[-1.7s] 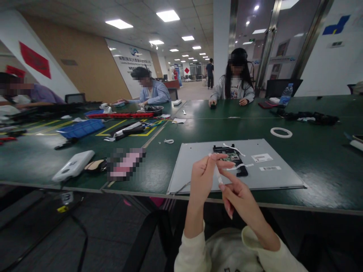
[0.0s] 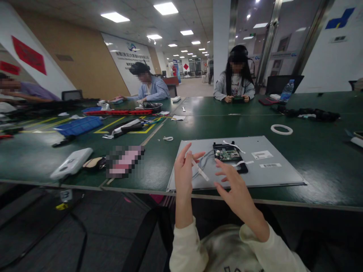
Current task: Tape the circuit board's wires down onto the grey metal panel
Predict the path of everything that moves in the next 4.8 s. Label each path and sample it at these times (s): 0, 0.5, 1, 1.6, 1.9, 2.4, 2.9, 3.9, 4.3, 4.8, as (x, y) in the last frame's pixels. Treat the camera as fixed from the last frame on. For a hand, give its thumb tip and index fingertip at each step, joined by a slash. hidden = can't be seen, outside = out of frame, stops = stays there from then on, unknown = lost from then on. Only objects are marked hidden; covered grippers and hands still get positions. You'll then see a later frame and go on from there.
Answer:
white tape strip: (199, 169) (207, 171) (214, 152) (206, 152) (207, 150) (198, 159) (206, 165) (199, 164) (200, 152) (205, 162)
left hand: (191, 150)/(191, 144) (200, 152)/(197, 145) (188, 161)/(184, 152) (192, 171)/(194, 164) (193, 166)/(193, 160) (201, 152)/(204, 149) (205, 152)/(206, 149) (190, 149)/(189, 139) (183, 152)/(180, 144) (189, 157)/(194, 150)
right hand: (218, 184)/(214, 163) (216, 185)/(207, 185) (223, 169)/(218, 169) (210, 164)/(205, 161) (210, 164)/(205, 161) (204, 174)/(201, 175) (208, 170)/(201, 170) (205, 171)/(208, 192) (201, 162)/(196, 169) (205, 167)/(203, 168)

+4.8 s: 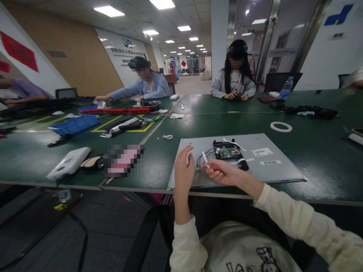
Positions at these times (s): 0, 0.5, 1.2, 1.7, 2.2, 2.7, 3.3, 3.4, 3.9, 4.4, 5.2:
grey metal panel: (235, 159) (235, 159) (235, 159) (235, 159) (235, 159) (235, 159) (235, 159) (235, 159) (235, 160) (239, 162) (270, 147)
circuit board in black frame with wires: (227, 150) (227, 150) (227, 150) (227, 150) (227, 150) (227, 150) (227, 150) (227, 150) (225, 151) (227, 154) (261, 140)
white tape roll: (281, 127) (281, 127) (281, 127) (281, 127) (281, 127) (281, 127) (274, 119) (274, 120) (267, 122) stops
left hand: (190, 155)/(194, 148) (191, 156)/(194, 148) (201, 161)/(202, 151) (203, 159)/(203, 154) (205, 164)/(204, 153) (205, 162)/(200, 150) (203, 162)/(199, 151) (203, 161)/(198, 151) (188, 158)/(186, 149) (191, 159)/(191, 150) (193, 158)/(194, 149)
right hand: (206, 165)/(204, 166) (202, 165)/(201, 166) (209, 171)/(213, 169) (209, 173)/(214, 174) (252, 162)/(240, 154) (279, 130)/(277, 128) (275, 127)/(276, 126) (273, 126)/(275, 126) (237, 181)/(222, 169) (239, 192)/(223, 174) (249, 157)/(251, 145)

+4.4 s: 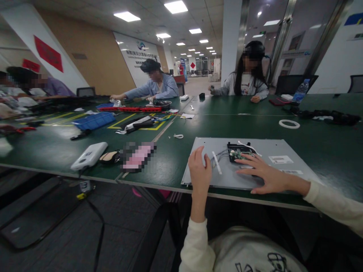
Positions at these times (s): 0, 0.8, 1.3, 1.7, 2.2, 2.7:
grey metal panel: (254, 163) (286, 150) (312, 158) (317, 152) (323, 146) (322, 146)
circuit board in black frame with wires: (241, 154) (276, 142) (301, 147) (304, 142) (308, 137) (310, 138)
right hand: (253, 195)/(237, 175) (262, 159)/(264, 148) (280, 163)/(287, 153) unknown

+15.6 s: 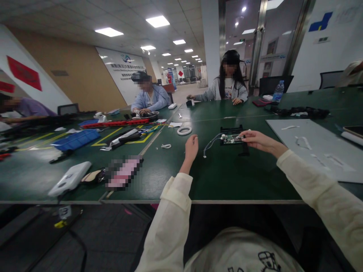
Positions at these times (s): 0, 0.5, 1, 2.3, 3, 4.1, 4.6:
circuit board in black frame with wires: (232, 138) (222, 148) (220, 148) (222, 149) (221, 149) (222, 147) (224, 149)
white tape strip: (240, 136) (231, 144) (229, 145) (232, 148) (229, 138) (227, 134) (228, 137)
left hand: (196, 138)/(198, 136) (212, 146)/(210, 141) (212, 148)/(208, 137) (214, 149)/(211, 139) (214, 148)/(209, 137) (214, 146)/(210, 134) (215, 148)/(213, 136)
right hand: (244, 142)/(240, 137) (232, 151)/(225, 144) (231, 150)/(228, 139) (235, 146)/(233, 144) (238, 143)/(237, 143) (232, 138)/(234, 141) (231, 138)/(231, 141)

